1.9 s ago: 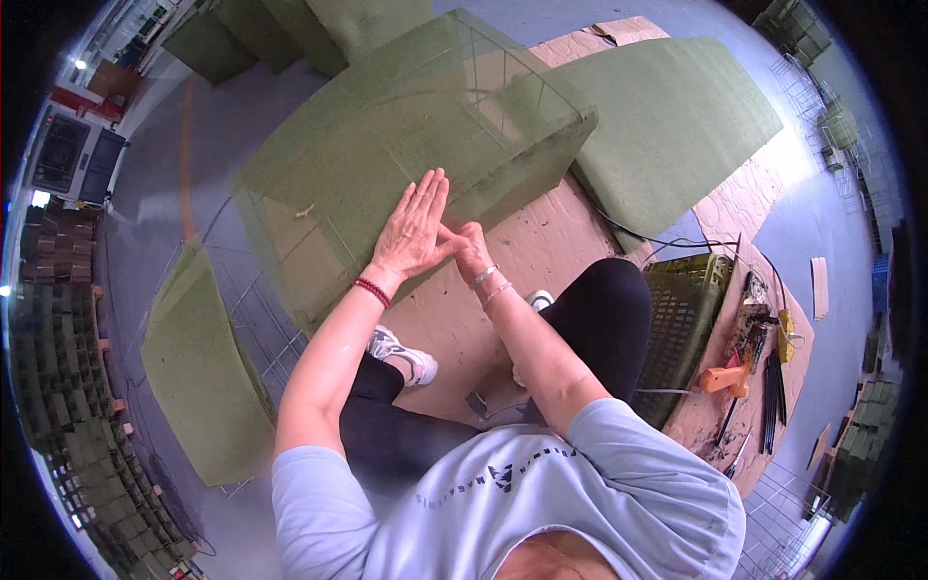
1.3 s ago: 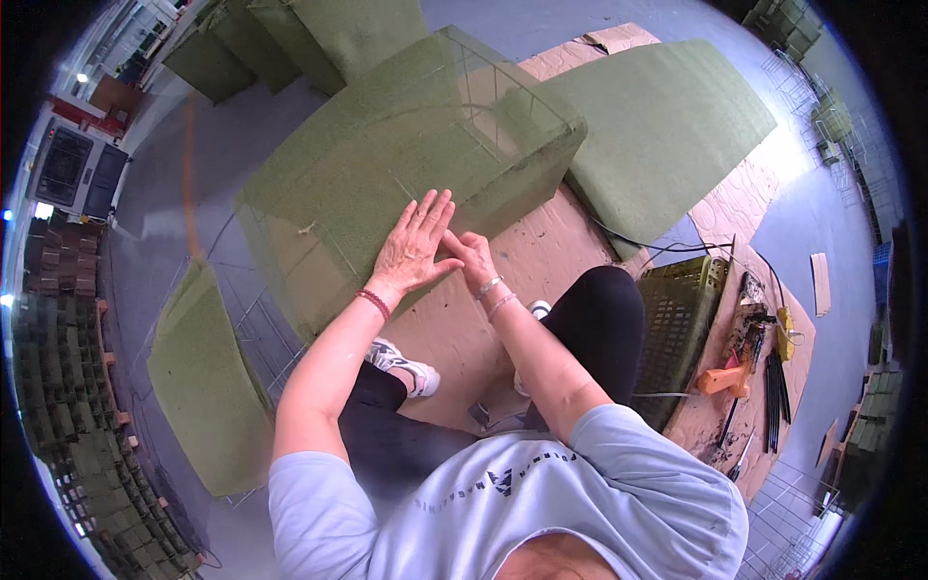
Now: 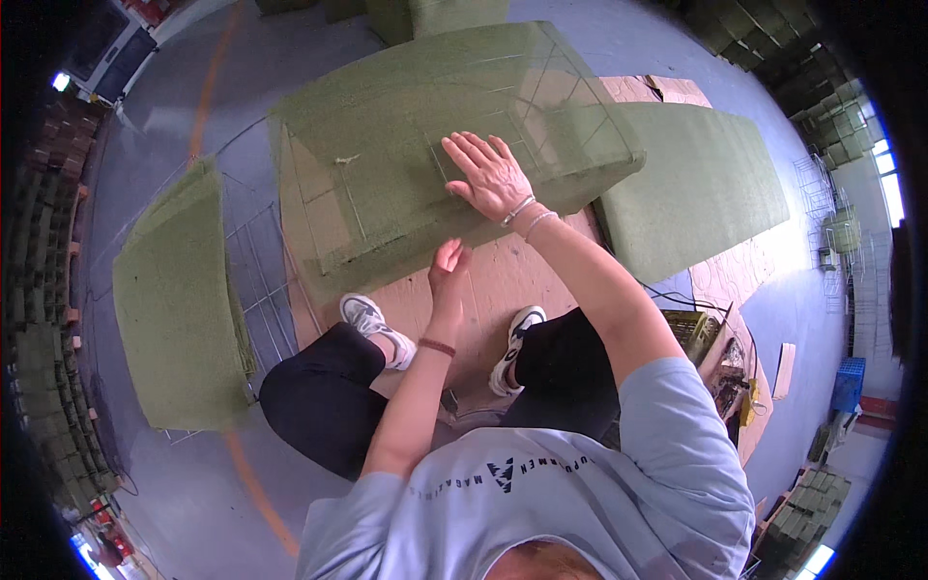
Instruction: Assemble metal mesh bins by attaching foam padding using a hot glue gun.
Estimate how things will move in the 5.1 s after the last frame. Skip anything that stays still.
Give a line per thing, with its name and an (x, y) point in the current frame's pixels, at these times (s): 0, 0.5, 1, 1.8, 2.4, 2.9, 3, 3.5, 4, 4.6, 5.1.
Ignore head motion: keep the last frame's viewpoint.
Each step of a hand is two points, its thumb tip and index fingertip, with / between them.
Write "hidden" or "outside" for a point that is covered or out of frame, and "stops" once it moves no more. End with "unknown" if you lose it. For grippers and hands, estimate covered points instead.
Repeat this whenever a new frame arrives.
left hand: (463, 248)/(455, 239) (469, 227)/(471, 223) (471, 224)/(474, 221) (446, 224)/(450, 218) (425, 237)/(428, 228) (428, 235)/(433, 230) (424, 239)/(427, 234) (378, 217)/(350, 191) (397, 241)/(389, 195) (403, 240)/(386, 193) (414, 237)/(405, 192)
right hand: (447, 188)/(449, 139) (453, 211)/(451, 149) (429, 210)/(429, 153) (434, 229)/(422, 169) (406, 228)/(398, 175) (394, 240)/(387, 177) (370, 247)/(363, 185) (374, 246)/(373, 188) (418, 226)/(417, 174) (415, 234)/(409, 187) (482, 208)/(476, 163)

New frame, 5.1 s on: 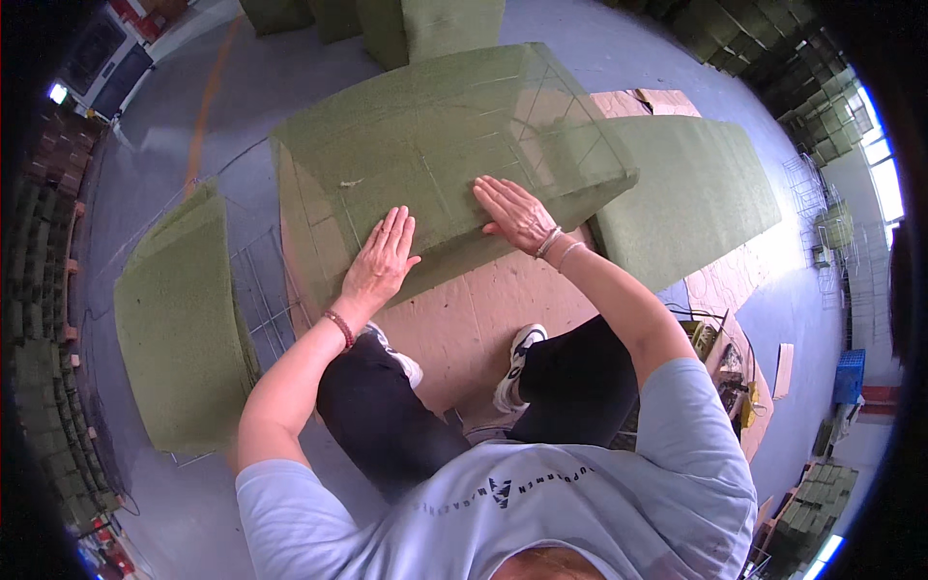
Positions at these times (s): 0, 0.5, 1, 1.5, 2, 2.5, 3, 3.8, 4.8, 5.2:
left hand: (417, 261)/(408, 218) (414, 259)/(409, 217) (413, 257)/(404, 214) (383, 269)/(366, 231) (386, 270)/(369, 234) (378, 268)/(358, 233) (379, 272)/(360, 238) (362, 284)/(346, 246) (467, 237)/(458, 195) (440, 241)/(433, 200)
right hand: (483, 231)/(476, 187) (482, 232)/(477, 193) (420, 252)/(416, 213) (432, 244)/(425, 207) (435, 248)/(428, 210) (385, 268)/(369, 233) (481, 232)/(469, 197) (469, 232)/(463, 198) (506, 221)/(500, 192) (507, 225)/(506, 196)

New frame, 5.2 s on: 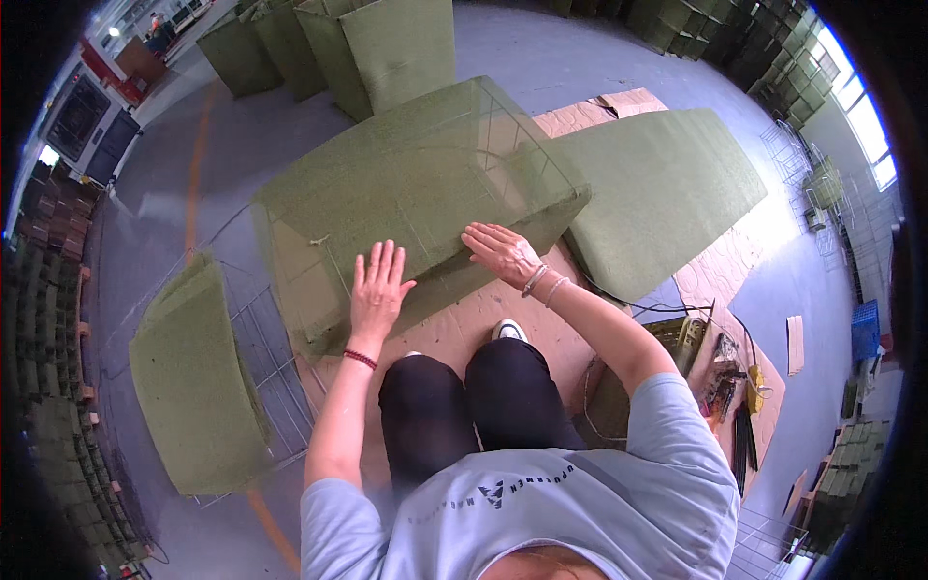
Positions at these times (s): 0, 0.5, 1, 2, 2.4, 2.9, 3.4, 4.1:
wire mesh bin with green covering: (416, 206) (405, 207) (387, 215) (387, 213) (408, 215) (424, 210) (431, 201) (420, 210)
left hand: (414, 284)/(402, 248) (370, 315)/(350, 280) (356, 327)/(331, 298) (360, 311)/(331, 295) (412, 293)/(386, 260) (378, 306)/(364, 271) (356, 323)/(333, 290) (305, 316)/(284, 306)
right hand: (472, 261)/(467, 234) (441, 277)/(431, 232) (475, 251)/(473, 210) (496, 238)/(492, 200) (416, 286)/(405, 243) (463, 260)/(462, 210) (505, 236)/(511, 187) (569, 183)/(567, 192)

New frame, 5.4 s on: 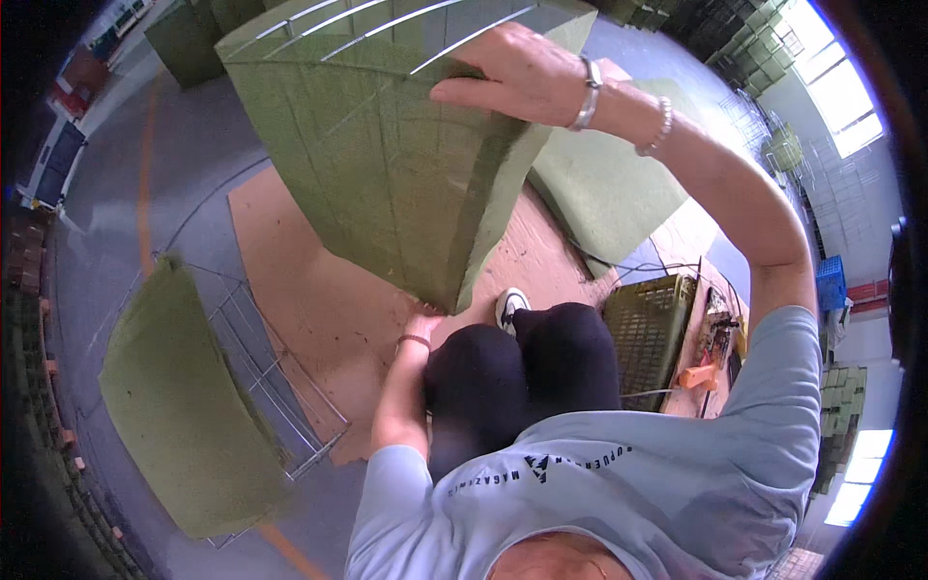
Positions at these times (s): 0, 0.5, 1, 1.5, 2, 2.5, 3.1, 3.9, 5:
wire mesh bin with green covering: (406, 145) (424, 183) (488, 204) (537, 210) (531, 188) (403, 184) (530, 174) (551, 189) (514, 175)
orange hot glue gun: (706, 367) (706, 367) (706, 367) (706, 367) (706, 367) (706, 367) (706, 367) (682, 360) (752, 290)
left hand: (409, 323)/(415, 313) (353, 286)/(370, 278) (523, 288)/(516, 241) (552, 261)/(519, 273) (474, 239)/(451, 249) (498, 267)/(479, 257) (546, 265)/(514, 286) (550, 282)/(542, 269) (573, 273)/(554, 255)
right hand: (410, 94)/(449, 71) (512, 281)/(531, 262) (527, 279)/(543, 253) (520, 304)/(509, 302) (438, 336)/(429, 337) (459, 325)/(455, 329) (609, 217)/(608, 202) (683, 357)/(674, 375) (743, 312)/(733, 279)

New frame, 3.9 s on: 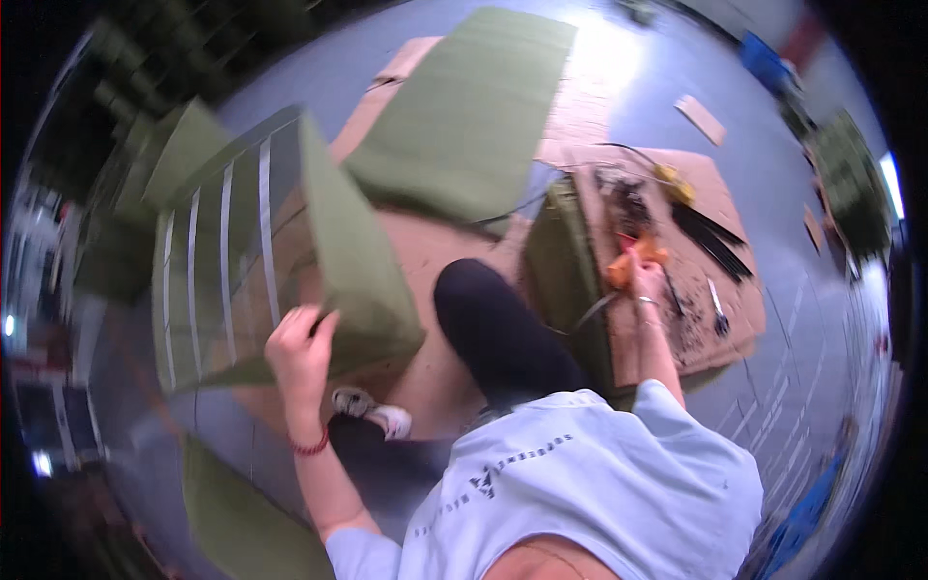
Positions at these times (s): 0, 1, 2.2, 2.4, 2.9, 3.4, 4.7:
wire mesh bin with green covering: (283, 261) (241, 285) (246, 295) (246, 296) (245, 300) (245, 301) hidden
orange hot glue gun: (634, 249) (571, 154) (237, 305) (244, 314) (236, 316) (236, 311) (250, 303)
left hand: (334, 315)/(322, 312) (318, 309)/(306, 304) (211, 362)/(198, 354) (213, 367)/(206, 361) stops
right hand: (630, 247)/(640, 267) (593, 180)/(567, 153) (265, 327)/(264, 318) (270, 340)/(272, 329) (267, 328)/(274, 321) (271, 322)/(277, 319) (287, 320)/(288, 311)

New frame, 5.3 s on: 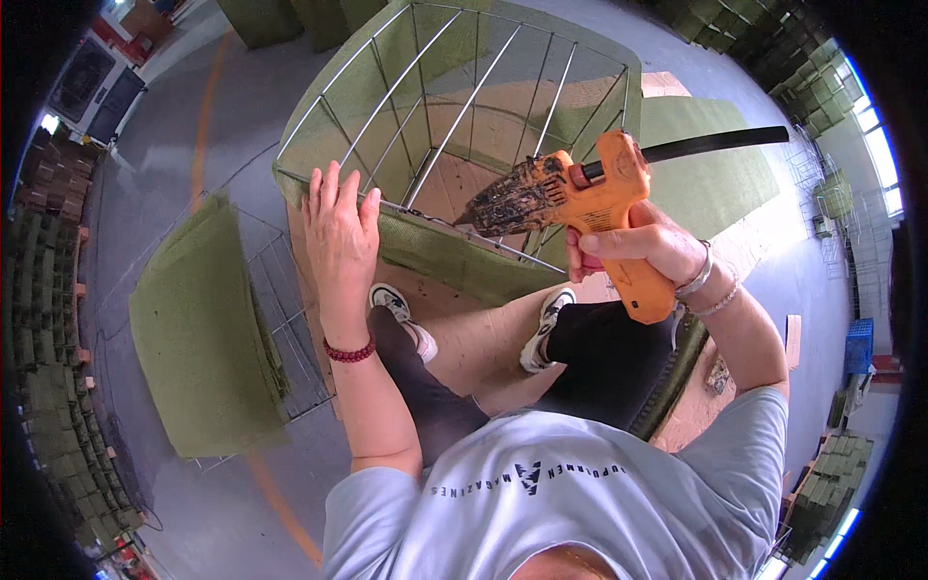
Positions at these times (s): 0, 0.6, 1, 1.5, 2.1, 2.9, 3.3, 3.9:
orange hot glue gun: (587, 200) (601, 208) (619, 222) (639, 235) (664, 253) (677, 274) (673, 267) (692, 258)
right hand: (585, 245)/(567, 227) (597, 251)/(574, 224) (617, 260)/(605, 249) (636, 278)/(621, 264) (662, 295)/(645, 273) (678, 319)/(660, 281) (672, 320)/(652, 287) (699, 308)/(669, 263)

